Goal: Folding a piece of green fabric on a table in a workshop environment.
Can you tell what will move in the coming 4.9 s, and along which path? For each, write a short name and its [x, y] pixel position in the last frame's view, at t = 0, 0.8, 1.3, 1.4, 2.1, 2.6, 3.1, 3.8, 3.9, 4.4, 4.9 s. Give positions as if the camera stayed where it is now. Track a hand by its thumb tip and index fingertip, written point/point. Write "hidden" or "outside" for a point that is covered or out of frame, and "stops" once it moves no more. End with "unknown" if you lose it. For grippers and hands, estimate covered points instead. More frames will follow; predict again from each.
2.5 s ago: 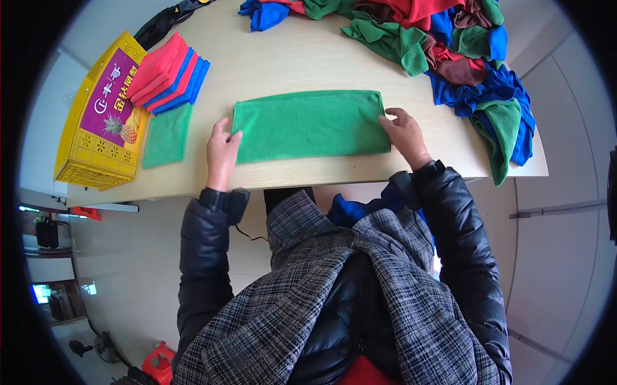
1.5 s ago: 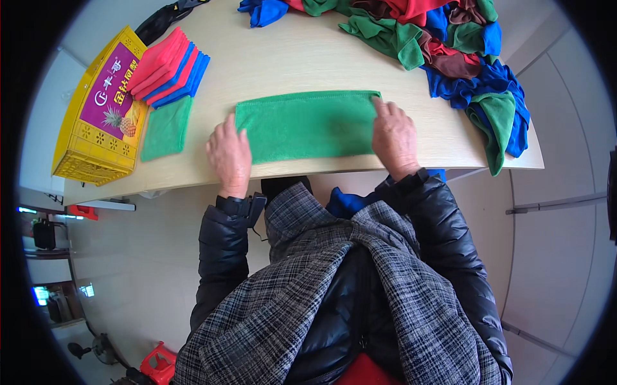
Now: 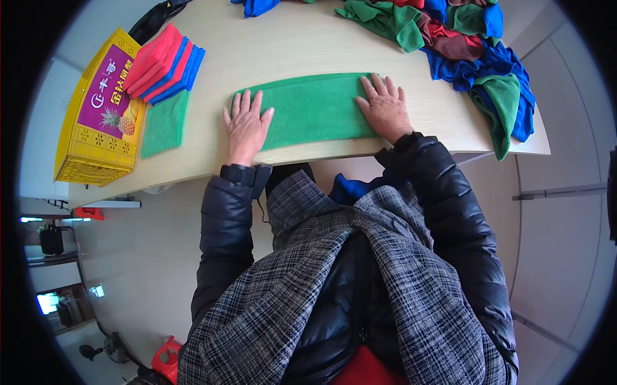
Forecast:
green cloth: [310, 110] [310, 110] [310, 110] [307, 110] [336, 99] [337, 99] [343, 107] stops
left hand: [273, 111]/[261, 93] [240, 123]/[228, 112] [245, 113]/[246, 110] [238, 113]/[242, 109] [328, 69]/[316, 42] [367, 99]/[364, 68] [319, 96]/[317, 79] [336, 125]/[325, 94] [335, 127]/[324, 96] [331, 145]/[317, 110] [321, 140]/[323, 118]
right hand: [355, 102]/[362, 79] [383, 109]/[386, 86] [312, 112]/[320, 85] unknown

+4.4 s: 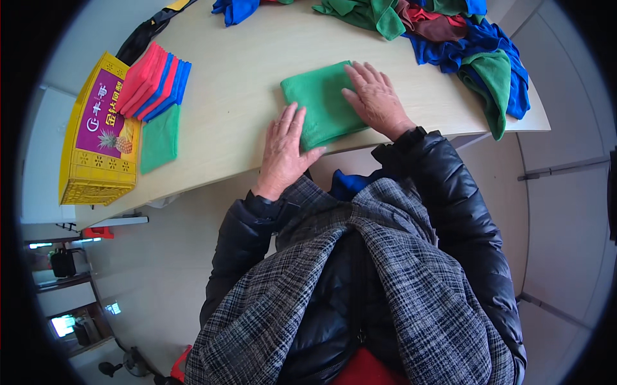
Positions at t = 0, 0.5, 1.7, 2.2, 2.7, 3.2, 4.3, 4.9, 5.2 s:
left hand: [319, 142]/[302, 109] [310, 138]/[309, 116] [322, 109]/[311, 84] [324, 116]/[306, 90] [332, 126]/[318, 100] [329, 110]/[316, 86] [334, 118]/[318, 93] [327, 121]/[314, 96] [320, 124]/[310, 100]
right hand: [346, 93]/[351, 68] [330, 107]/[334, 81] [331, 100]/[331, 75] [337, 96]/[342, 72] [334, 102]/[337, 78] [330, 106]/[330, 79] [339, 104]/[337, 80] [351, 95]/[351, 70] [310, 117]/[310, 89]

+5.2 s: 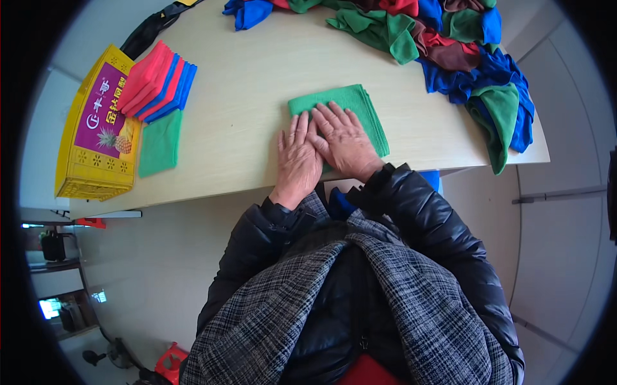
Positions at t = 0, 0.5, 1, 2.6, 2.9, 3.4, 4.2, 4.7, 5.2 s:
green cloth: [338, 126] [338, 126] [338, 126] [338, 126] [338, 126] [338, 126] [250, 197] [134, 136] [142, 148]
left hand: [323, 147]/[315, 122] [322, 147]/[314, 120] [322, 146]/[313, 120] [323, 138]/[309, 109] [324, 129]/[311, 103] [321, 136]/[306, 111] [234, 203]/[244, 190] [121, 146]/[129, 140] [129, 177]/[129, 171]
right hand: [314, 140]/[316, 111] [350, 127]/[352, 102] [342, 127]/[345, 101] [327, 118]/[332, 92] [329, 117]/[333, 92] [340, 128]/[346, 102] [293, 172]/[286, 143] [333, 161]/[330, 134] [320, 164]/[319, 140]

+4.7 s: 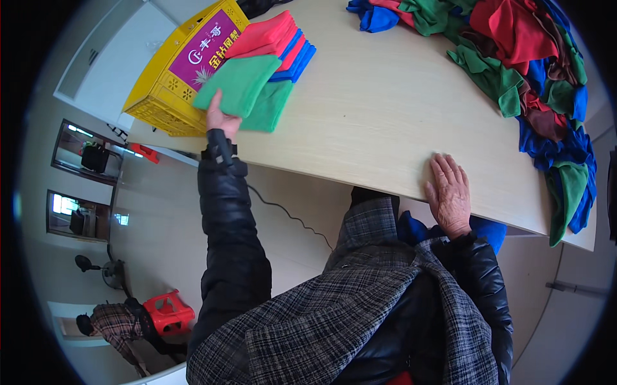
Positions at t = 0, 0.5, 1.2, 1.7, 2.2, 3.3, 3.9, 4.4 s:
green cloth: [237, 85] [236, 101] [257, 99] stops
green cloth: [567, 194] [567, 194] [572, 190] [569, 187] [567, 189] [442, 150] [447, 161] [451, 159]
left hand: [221, 89]/[229, 87] [213, 122]/[214, 117] [403, 162]/[405, 164] [362, 332]/[383, 324] [320, 349]/[341, 338] outside/[319, 374] [382, 130]/[380, 126] [388, 112]/[400, 102]
right hand: [430, 184]/[435, 159] [419, 182]/[425, 160] [572, 205]/[576, 207] [571, 196]/[571, 198] [573, 199]/[575, 198] [519, 129]/[514, 130] [441, 173]/[436, 154] [459, 176]/[460, 169]

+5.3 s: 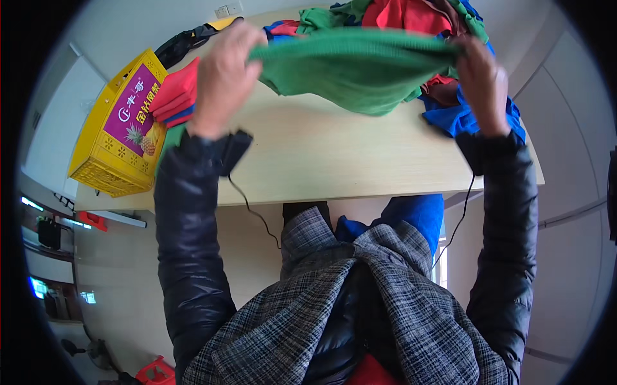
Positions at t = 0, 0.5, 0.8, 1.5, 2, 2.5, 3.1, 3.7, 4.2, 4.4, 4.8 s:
green cloth: [355, 67] [350, 149] [348, 150] [353, 148] [356, 140] [357, 143] [355, 137] [369, 147] [374, 146] [381, 144] [377, 121]
left hand: [255, 63]/[261, 49] [289, 197]/[295, 192] [295, 199]/[297, 194] [301, 202]/[303, 195] [319, 173]/[315, 167] [327, 170]/[324, 166] [315, 164]/[313, 158] [286, 157]/[286, 153] [290, 159]/[287, 154] [283, 146]/[278, 143] [254, 103]/[236, 104]
right hand: [463, 60]/[457, 49] [435, 179]/[431, 170] [422, 179]/[420, 166] [347, 153]/[349, 149] [339, 156]/[338, 148] [340, 172]/[340, 165] [361, 159]/[360, 149] [439, 156]/[436, 147] [456, 150]/[452, 140] [473, 134]/[467, 124] [516, 74]/[507, 62]

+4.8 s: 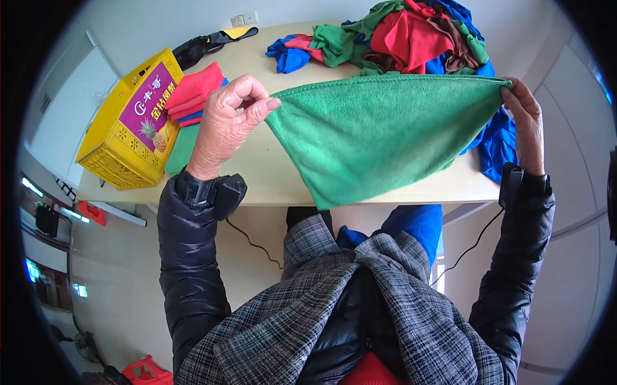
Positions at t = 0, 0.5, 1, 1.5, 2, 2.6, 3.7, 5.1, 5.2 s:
green cloth: [381, 131] [390, 130] [355, 114] [351, 85] [341, 147] [338, 154] stops
left hand: [278, 105]/[262, 104] [261, 112]/[259, 107] [250, 62]/[252, 63] [248, 97]/[253, 90] [260, 188]/[263, 182] [323, 154]/[325, 135] [308, 122]/[304, 107] [314, 176]/[308, 154] [309, 177]/[301, 156]
right hand: [505, 88]/[497, 78] [505, 83]/[496, 73] [456, 71]/[448, 67] [434, 105]/[428, 96] [408, 198]/[404, 190] [333, 162]/[337, 140] [370, 123]/[379, 107] [362, 181]/[364, 157] [371, 183]/[375, 161]

